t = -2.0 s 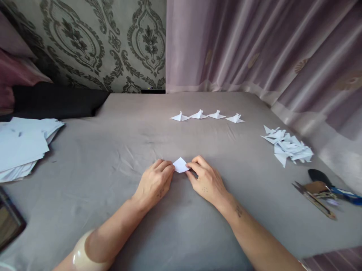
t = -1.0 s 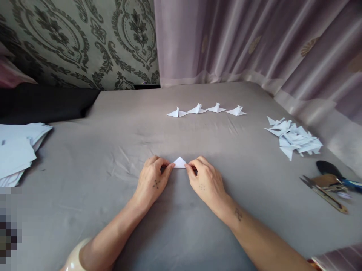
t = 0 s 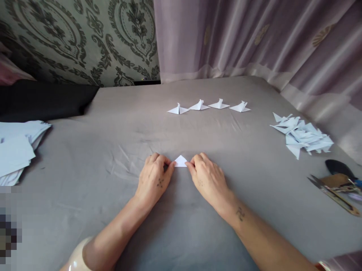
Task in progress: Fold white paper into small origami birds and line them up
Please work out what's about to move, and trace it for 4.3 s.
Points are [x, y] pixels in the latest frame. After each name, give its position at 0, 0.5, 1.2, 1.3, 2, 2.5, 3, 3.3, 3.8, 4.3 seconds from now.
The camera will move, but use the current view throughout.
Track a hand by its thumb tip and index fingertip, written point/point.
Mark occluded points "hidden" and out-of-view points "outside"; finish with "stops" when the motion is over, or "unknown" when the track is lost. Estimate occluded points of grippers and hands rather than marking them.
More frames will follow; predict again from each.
small folded white paper: [180, 162] [183, 162] [179, 161] [178, 160] [178, 164] [178, 163] [176, 167] [178, 167] [174, 163] [175, 170]
left hand: [173, 162]/[170, 166] [173, 164]/[182, 164] [168, 163]/[170, 158] [168, 163]/[170, 158] [171, 169]/[175, 167] [176, 169]/[175, 168] [171, 166]/[172, 170] [179, 177]/[178, 173] [171, 166]/[176, 159] [166, 162]/[173, 156]
right hand: [189, 163]/[193, 167] [197, 161]/[196, 162] [176, 165]/[181, 161] [174, 166]/[181, 160] [184, 169]/[181, 162] [186, 168]/[184, 167] [178, 182]/[177, 173] [184, 176]/[182, 178] [188, 169]/[186, 159] [186, 169]/[186, 156]

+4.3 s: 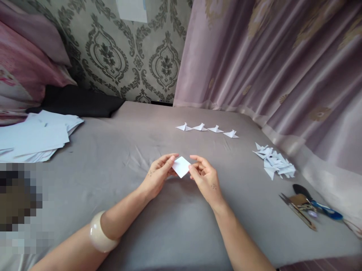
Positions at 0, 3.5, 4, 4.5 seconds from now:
small folded white paper: [181, 166] [174, 163] [177, 167] [183, 165]
left hand: [177, 157]/[180, 157] [174, 157]/[173, 162] [178, 160]/[179, 163] [179, 164]/[183, 160]
right hand: [189, 166]/[190, 158] [206, 174]/[208, 175] [185, 164]/[186, 162] [192, 165]/[188, 161]

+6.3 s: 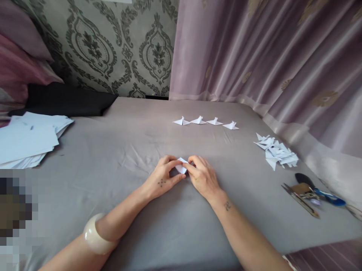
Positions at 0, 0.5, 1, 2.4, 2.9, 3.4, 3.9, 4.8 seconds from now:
left hand: [184, 176]/[183, 163] [176, 169]/[175, 168] [174, 165]/[174, 169] [173, 165]/[180, 166] [169, 173]/[173, 176] [169, 172]/[170, 175] [174, 167]/[174, 164] [185, 165]/[182, 160]
right hand: [190, 167]/[182, 166] [188, 170]/[185, 169] [188, 166]/[187, 170] [190, 164]/[190, 165] [188, 175]/[179, 166] [195, 174]/[188, 170] [195, 174]/[182, 166] [186, 165]/[184, 164]

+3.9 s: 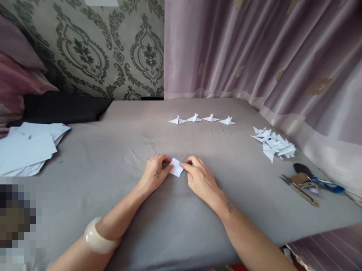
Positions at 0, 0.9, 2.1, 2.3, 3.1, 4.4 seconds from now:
small folded white paper: [176, 167] [179, 159] [178, 159] [178, 157] [180, 159] [177, 162]
left hand: [172, 166]/[171, 163] [180, 163]/[178, 159] [174, 164]/[176, 162] [174, 158]/[176, 159] [178, 162]/[178, 162] [172, 163]/[170, 165]
right hand: [192, 171]/[179, 165] [182, 163]/[181, 163] [187, 165]/[182, 165] [186, 160]/[182, 161] [185, 161]/[184, 163] [183, 163]/[184, 168]

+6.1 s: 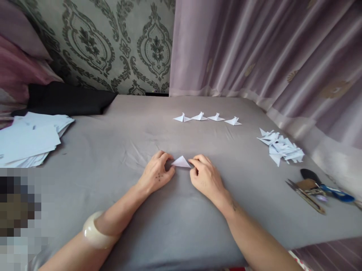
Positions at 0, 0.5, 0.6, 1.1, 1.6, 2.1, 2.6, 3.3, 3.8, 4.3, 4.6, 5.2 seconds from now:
small folded white paper: [181, 163] [180, 164] [180, 164] [179, 164] [183, 157] [182, 157] [179, 166] [186, 159] [187, 156] [185, 154] [183, 155] [186, 156]
left hand: [172, 166]/[174, 162] [175, 167]/[177, 164] [175, 167]/[177, 165] [176, 169]/[178, 164] [178, 164]/[179, 160] [177, 163]/[176, 161] [176, 164]/[177, 163] [177, 173]/[182, 166] [182, 168]/[184, 161] [176, 157]/[180, 157] [178, 157]/[180, 161] [179, 159]/[178, 159]
right hand: [195, 169]/[187, 162] [185, 167]/[182, 162] [185, 168]/[182, 163] [183, 169]/[182, 165] [190, 162]/[188, 163] [193, 166]/[185, 164] [190, 167]/[186, 167] [185, 169]/[185, 158] [188, 166]/[187, 159] [191, 163]/[189, 161] [193, 159]/[192, 159] [198, 156]/[196, 157]

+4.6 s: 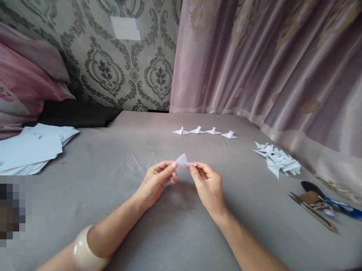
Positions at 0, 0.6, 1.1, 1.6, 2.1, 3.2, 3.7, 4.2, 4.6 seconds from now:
small folded white paper: [182, 162] [185, 163] [184, 162] [183, 165] [180, 161] [183, 165] [178, 168] [179, 169] [176, 171]
left hand: [177, 163]/[179, 168] [178, 165]/[177, 167] [178, 170]/[178, 167] [183, 173]/[180, 169] [178, 170]/[182, 169] [174, 170]/[181, 166] [176, 171]/[177, 158] [178, 167]/[179, 160] [177, 169]/[176, 155]
right hand: [191, 166]/[190, 167] [196, 163]/[194, 165] [195, 163]/[193, 165] [187, 171]/[187, 170] [191, 177]/[182, 166] [191, 166]/[186, 162] [183, 180]/[179, 167] [185, 174]/[179, 169] [184, 176]/[177, 174]

